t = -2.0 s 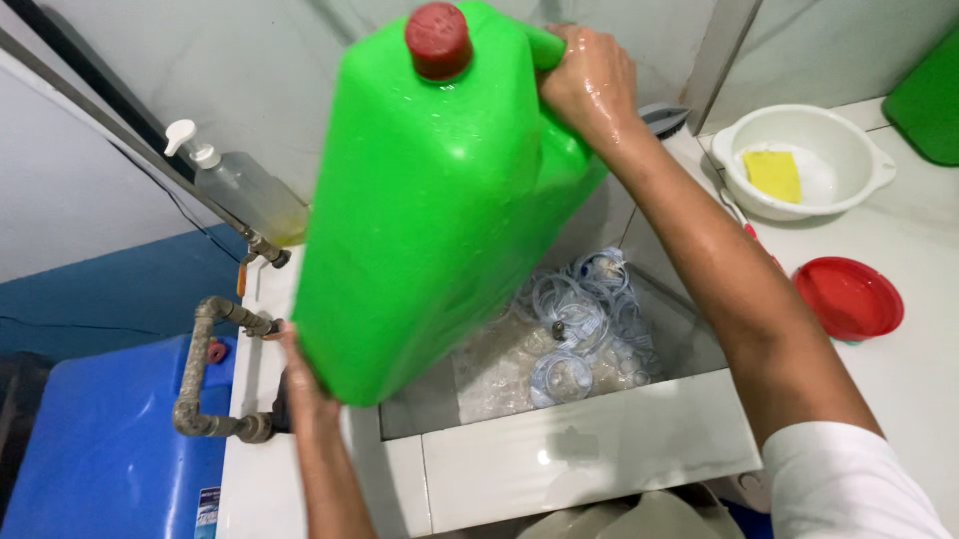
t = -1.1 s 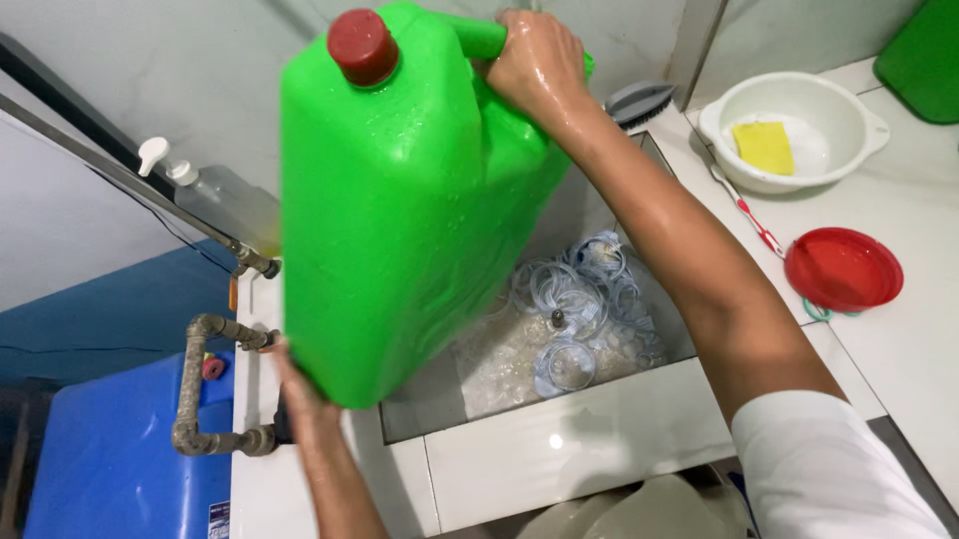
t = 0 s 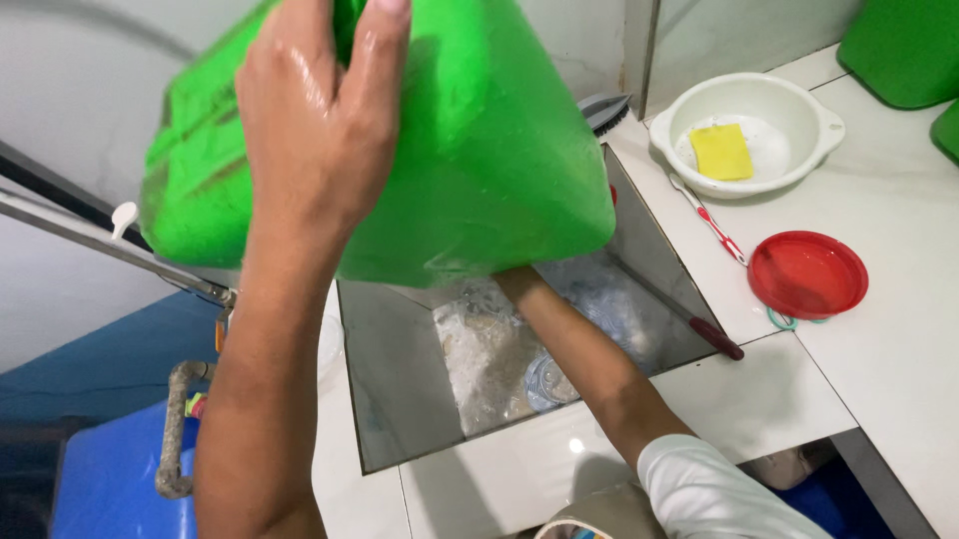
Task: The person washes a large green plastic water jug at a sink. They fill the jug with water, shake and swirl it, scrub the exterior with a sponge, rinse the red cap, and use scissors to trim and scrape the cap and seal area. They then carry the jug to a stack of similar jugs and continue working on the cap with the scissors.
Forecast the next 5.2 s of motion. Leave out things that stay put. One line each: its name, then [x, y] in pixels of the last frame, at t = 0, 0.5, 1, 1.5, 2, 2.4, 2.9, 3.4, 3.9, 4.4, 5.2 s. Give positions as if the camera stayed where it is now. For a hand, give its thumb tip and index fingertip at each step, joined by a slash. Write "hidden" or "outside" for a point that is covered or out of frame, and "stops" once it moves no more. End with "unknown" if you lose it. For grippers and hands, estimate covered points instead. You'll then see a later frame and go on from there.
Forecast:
green plastic water jug: [420, 157] [476, 285] [533, 308] [460, 339] [350, 366] [363, 367] [466, 323] [535, 310] [542, 304] [455, 348] outside
large red jug lid: [808, 274] [808, 274] [808, 274] [674, 211] [503, 179] [484, 163] [536, 193] [582, 234] [605, 257] [476, 275] outside
left hand: [381, 10]/outside [398, 227]/[369, 199] [506, 291]/[505, 274] [440, 343]/[428, 332] [304, 377]/[277, 394] [264, 379]/[234, 408] [420, 340]/[401, 331] [513, 295]/[504, 285] [532, 292]/[530, 287] [412, 348]/[395, 342] outside
right hand: [453, 190]/[447, 186] [564, 184]/[586, 143] [615, 248]/[638, 205] [678, 259]/[666, 240] [521, 217]/[508, 213] [519, 213]/[491, 209] [506, 177]/[502, 149] [589, 183]/[585, 177] [570, 241]/[572, 208] [625, 184]/[610, 174] [172, 466]/[155, 467]

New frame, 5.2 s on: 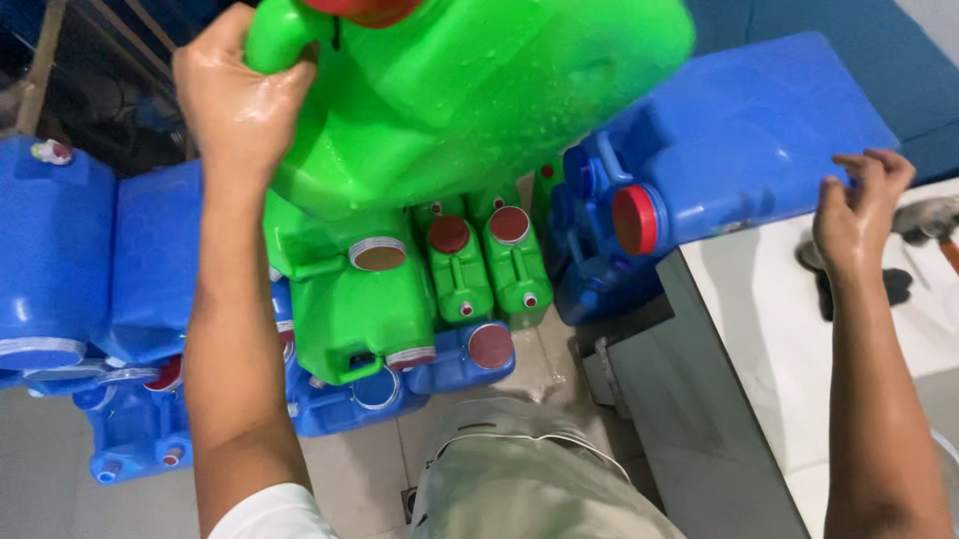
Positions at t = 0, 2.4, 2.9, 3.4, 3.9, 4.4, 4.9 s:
green plastic water jug: [465, 97] [572, 175] [572, 175] hidden hidden hidden hidden
large red jug lid: [364, 7] [625, 166] hidden hidden hidden hidden hidden
green plastic water jug with red caps: [515, 266] [522, 278] [518, 237] [890, 260] outside outside outside
large white plastic cap seal: [511, 243] [512, 258] [494, 186] [783, 282] outside outside outside
left hand: [301, 57]/[290, 38] [527, 286]/[522, 292] [518, 195]/[523, 206] outside outside outside outside

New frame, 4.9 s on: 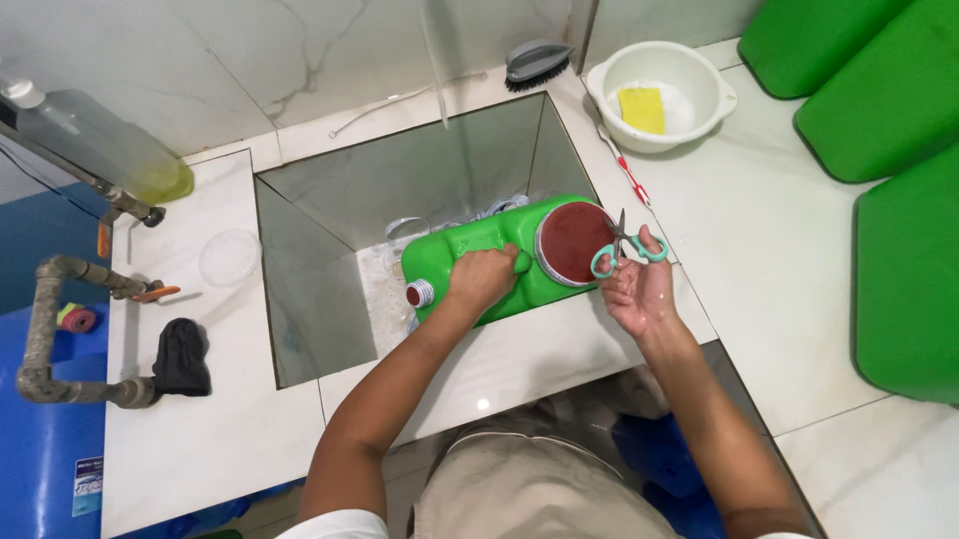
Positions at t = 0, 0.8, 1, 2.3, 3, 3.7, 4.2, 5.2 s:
green plastic water jug with red caps: [506, 262] [510, 261] [511, 260] [498, 269] [425, 232] [425, 220] [431, 222] [418, 224]
teal-handled scissors: [625, 246] [607, 194] [599, 190] [466, 169] [472, 87] [515, 195] [526, 227] [498, 255]
large white plastic cap seal: [554, 277] [558, 279] [559, 279] [553, 276] [479, 174] hidden hidden hidden
left hand: [504, 268]/[503, 261] [507, 270]/[506, 261] [512, 273]/[506, 262] [507, 272]/[506, 268] [402, 212]/[390, 212] [395, 142]/[397, 148] [412, 153]/[416, 157] [401, 177]/[405, 179]
right hand: [652, 223]/[616, 259] [608, 206]/[619, 193] [604, 202]/[613, 191] [481, 165]/[474, 150] [456, 105]/[473, 100] [517, 187]/[525, 223] [539, 202]/[535, 255] [504, 246]/[496, 279]

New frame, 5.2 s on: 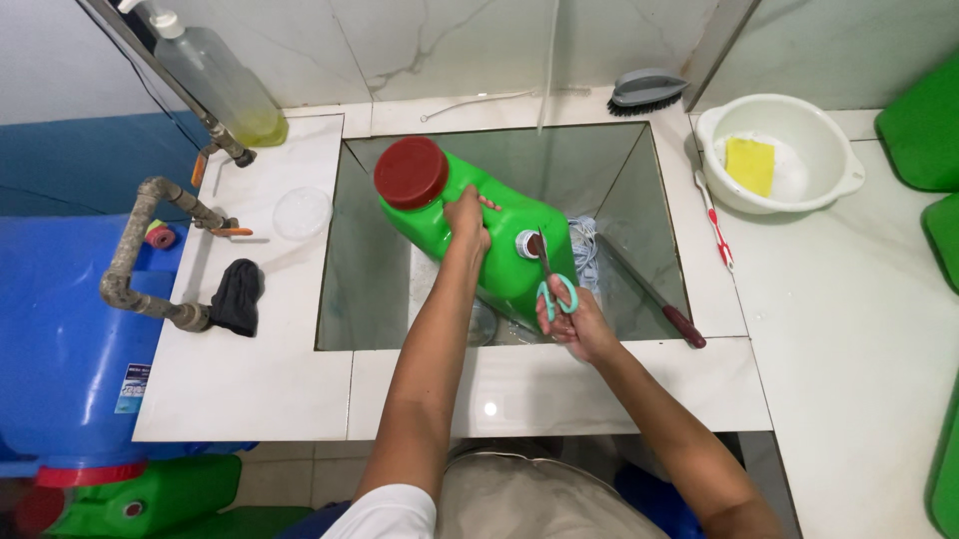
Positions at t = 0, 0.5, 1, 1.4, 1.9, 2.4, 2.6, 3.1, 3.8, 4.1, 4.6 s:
green plastic water jug with red caps: [479, 232] [482, 239] [486, 235] [490, 235] [474, 246] [473, 240] [471, 241] [479, 241] [496, 240] stops
teal-handled scissors: [551, 284] [570, 247] [541, 254] [576, 231] [620, 243] [564, 237] [556, 214] [563, 179] [575, 219] [574, 230] [568, 214]
left hand: [476, 182]/[479, 185] [488, 187]/[490, 187] [502, 190]/[507, 195] [504, 192]/[505, 194] [473, 183]/[481, 188] [475, 181]/[483, 186] [476, 182]/[483, 188] [496, 181]/[502, 190] [524, 189]/[522, 190] [529, 187]/[528, 198] [521, 184]/[513, 183]
right hand: [560, 277]/[542, 308] [562, 264]/[576, 239] [557, 268]/[563, 253] [569, 243]/[574, 235] [604, 237]/[615, 228] [558, 245]/[565, 231] [552, 233]/[553, 221] [549, 199]/[553, 193] [588, 236]/[597, 225] [584, 250]/[595, 237] [582, 234]/[589, 224]

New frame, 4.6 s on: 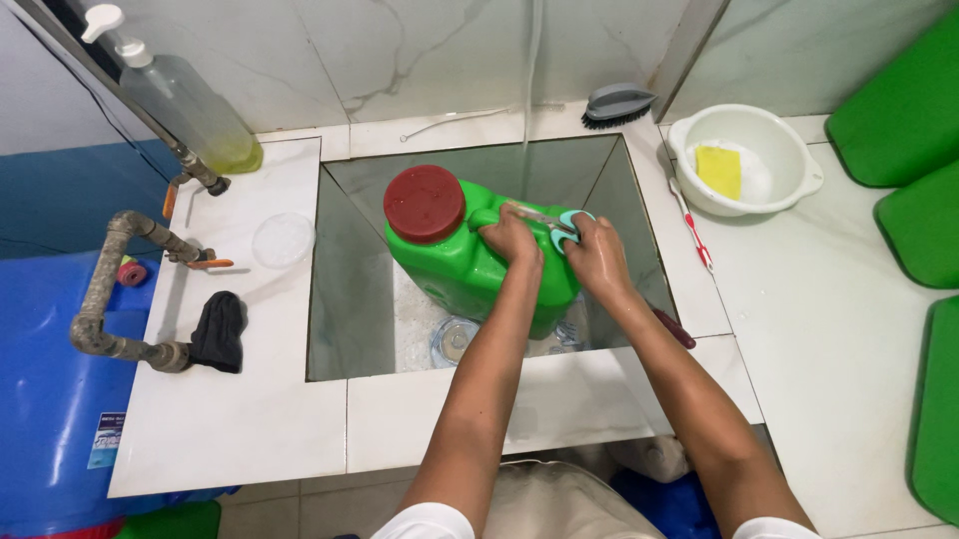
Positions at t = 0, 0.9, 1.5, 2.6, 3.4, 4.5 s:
green plastic water jug with red caps: [482, 250] [468, 260] [510, 261] [485, 267] [471, 250] [445, 264]
teal-handled scissors: [557, 223] [723, 293] stops
yellow sponge: [718, 171] [718, 171] [700, 170] [511, 161] hidden [459, 230]
left hand: [503, 197]/[495, 196] [440, 248]/[439, 247] [513, 258]/[501, 235] [491, 253]/[464, 247] [444, 224]/[423, 230] [402, 239]/[389, 254]
right hand: [566, 242]/[573, 231] [748, 305]/[746, 309] [684, 169]/[711, 153] [524, 161]/[531, 172] [443, 284]/[444, 284] [468, 247]/[462, 243]

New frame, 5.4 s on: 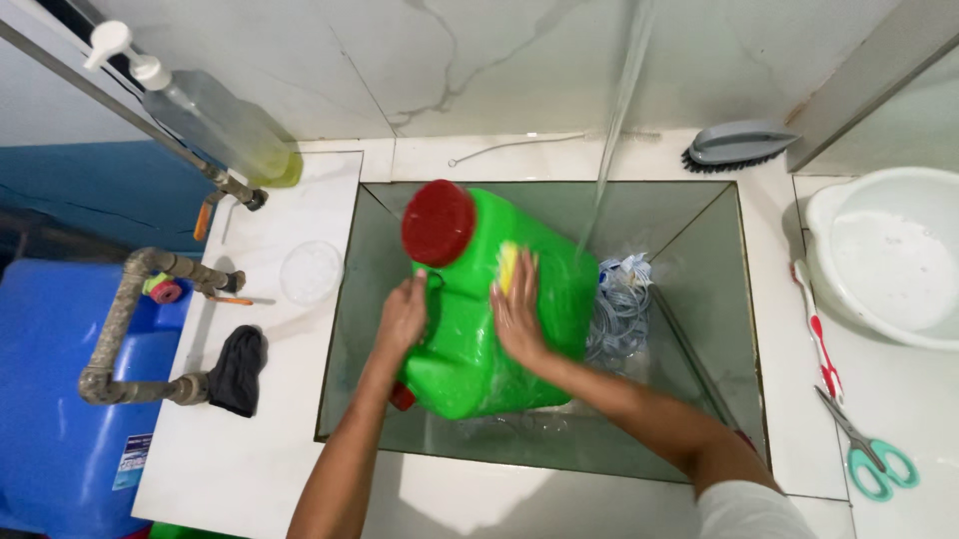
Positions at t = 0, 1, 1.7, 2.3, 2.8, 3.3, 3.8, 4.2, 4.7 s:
green plastic water jug with red caps: [494, 307] [496, 314] [501, 329] [486, 323] [502, 313] [540, 309] [586, 315] [560, 313] [529, 306]
yellow sponge: [509, 266] [482, 197] [517, 215] [544, 228] [481, 285] [586, 263] [671, 264] [896, 217] [861, 266]
left hand: [418, 274]/[425, 298] [457, 275]/[441, 248] [500, 307]/[487, 287] [438, 262]/[428, 270] [479, 249]/[463, 242] [513, 226]/[487, 198] [598, 252]/[574, 271] [555, 254]/[537, 272] [494, 253]/[484, 270]
right hand: [500, 285]/[520, 255] [483, 222]/[489, 212] [538, 202]/[526, 197] [538, 246]/[550, 237] [480, 294]/[480, 270] [605, 268]/[596, 253] [665, 265]/[669, 253] [883, 222]/[886, 213] [603, 159]/[595, 178]

